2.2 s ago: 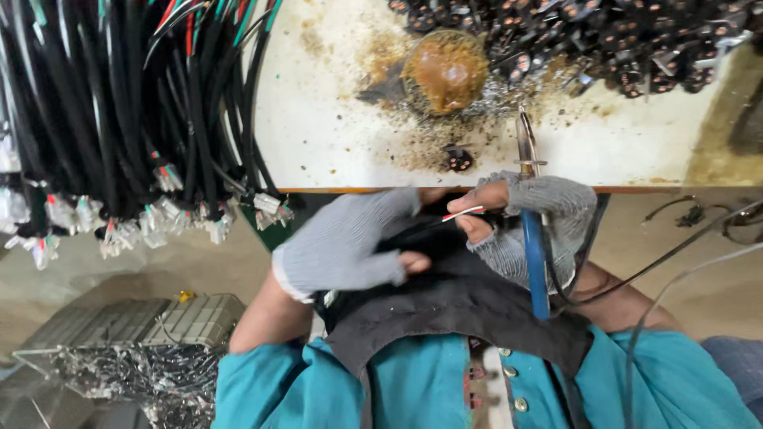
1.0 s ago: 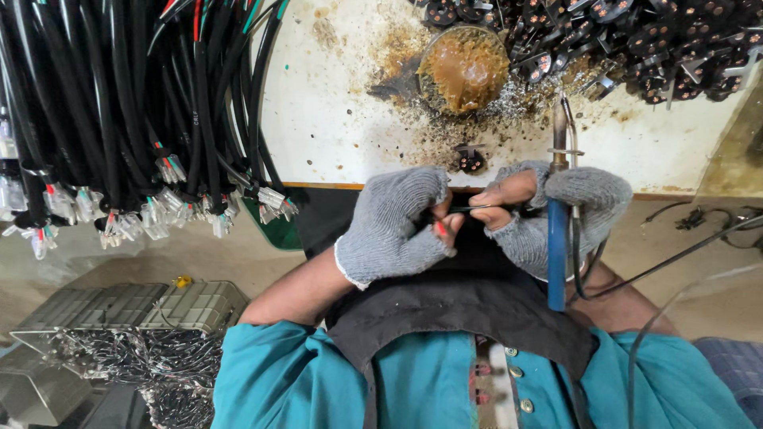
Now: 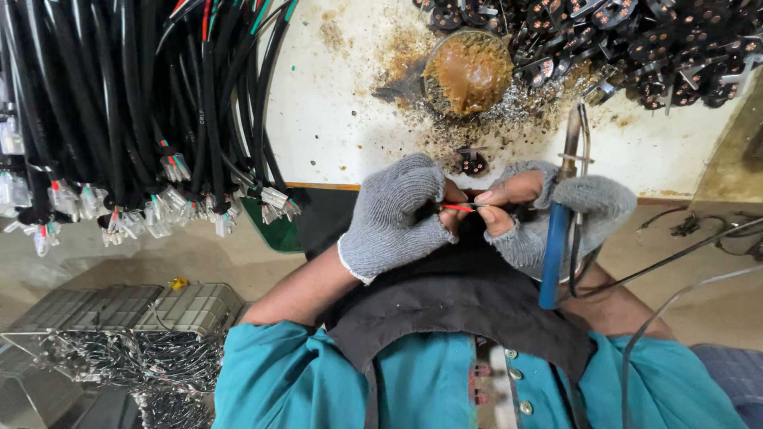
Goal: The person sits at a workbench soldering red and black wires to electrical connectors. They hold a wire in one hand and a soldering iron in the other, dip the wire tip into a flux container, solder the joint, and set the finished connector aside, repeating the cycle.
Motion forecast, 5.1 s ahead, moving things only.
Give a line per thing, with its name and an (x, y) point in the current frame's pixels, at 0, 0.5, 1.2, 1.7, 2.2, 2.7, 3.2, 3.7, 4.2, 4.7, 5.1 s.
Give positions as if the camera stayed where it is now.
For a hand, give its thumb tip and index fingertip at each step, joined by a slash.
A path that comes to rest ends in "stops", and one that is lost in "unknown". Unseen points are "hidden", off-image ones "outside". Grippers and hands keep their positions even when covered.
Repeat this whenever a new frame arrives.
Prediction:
blue-handled soldering iron: (560, 206) (558, 181) (524, 189) (542, 237) (534, 247) (517, 241) (516, 243) (530, 246) (519, 245) (511, 244) (541, 242)
black cable with red, green and black wire ends: (444, 206) (384, 98) (398, 153) (440, 183) stops
left hand: (462, 215)/(450, 202) (418, 100)/(400, 96) (420, 154)/(407, 139) (453, 197)/(443, 172) (452, 194)/(444, 167) (452, 192)/(446, 163) (457, 192)/(445, 165) (455, 194)/(447, 163) stops
right hand: (484, 212)/(492, 200) (494, 159)/(517, 174) (478, 188)/(488, 183) (500, 240)/(514, 194) (496, 231)/(497, 212) (492, 237)/(488, 215) (496, 240)/(485, 219) (496, 228)/(497, 215) (491, 236)/(487, 217) (494, 244)/(490, 225) (507, 225)/(516, 210)

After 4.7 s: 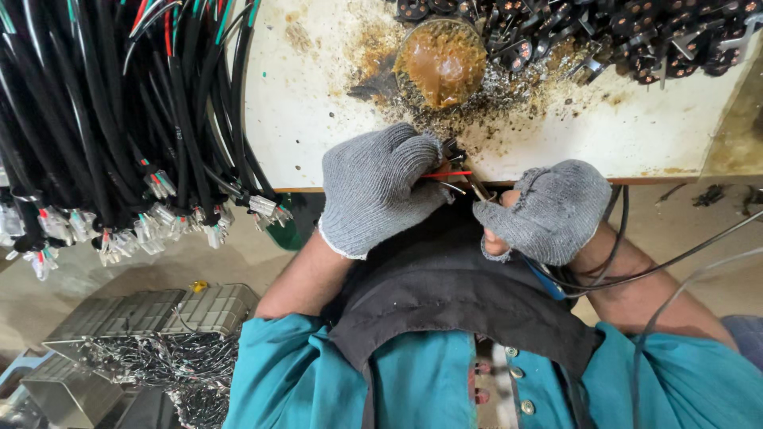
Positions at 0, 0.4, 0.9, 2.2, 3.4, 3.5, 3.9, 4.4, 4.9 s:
blue-handled soldering iron: (510, 234) (537, 232) (541, 181) (546, 187) (556, 181) (555, 180) (556, 182) (554, 191) (565, 176)
black cable with red, green and black wire ends: (427, 176) (426, 176) (426, 175) (437, 183) (443, 187) (443, 187) (447, 189) (447, 195) (366, 100)
black plug connector with metal pins: (454, 153) (454, 153) (454, 153) (447, 149) (451, 150) (451, 150) (452, 151) (445, 150) (375, 47)
left hand: (444, 189)/(429, 163) (442, 193)/(429, 163) (444, 184)/(429, 162) (444, 187)/(432, 181) (451, 198)/(443, 185) (452, 198)/(442, 185) (444, 216)/(445, 190) (445, 210)/(444, 194) (399, 94)/(378, 94)
right hand: (493, 235)/(488, 216) (501, 216)/(509, 201) (484, 185)/(493, 172) (464, 209)/(484, 179) (474, 194)/(545, 157) (477, 198)/(540, 158) (474, 210)/(488, 180) (474, 207)/(486, 189) (486, 164)/(506, 167)

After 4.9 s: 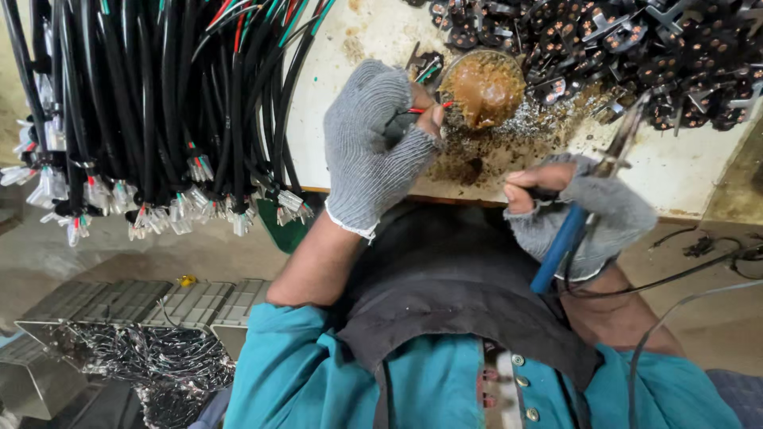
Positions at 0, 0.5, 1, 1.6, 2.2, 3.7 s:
blue-handled soldering iron: (584, 203) (583, 199) (581, 203) (544, 213) (534, 194) (535, 247)
black cable with red, green and black wire ends: (411, 112) (419, 109) (413, 191) (463, 212) (457, 179) (464, 176)
black plug connector with metal pins: (426, 67) (424, 65) (434, 142) (481, 206) (474, 168) (480, 167)
left hand: (442, 111)/(424, 108) (441, 111)/(426, 105) (435, 189)/(412, 185) (463, 241)/(455, 219) (459, 189)/(448, 178) (472, 179)/(456, 177)
right hand: (510, 184)/(529, 189) (506, 184)/(530, 189) (504, 190)/(544, 179) (495, 201)/(502, 190) (499, 195)/(491, 168) (498, 240)/(506, 224)

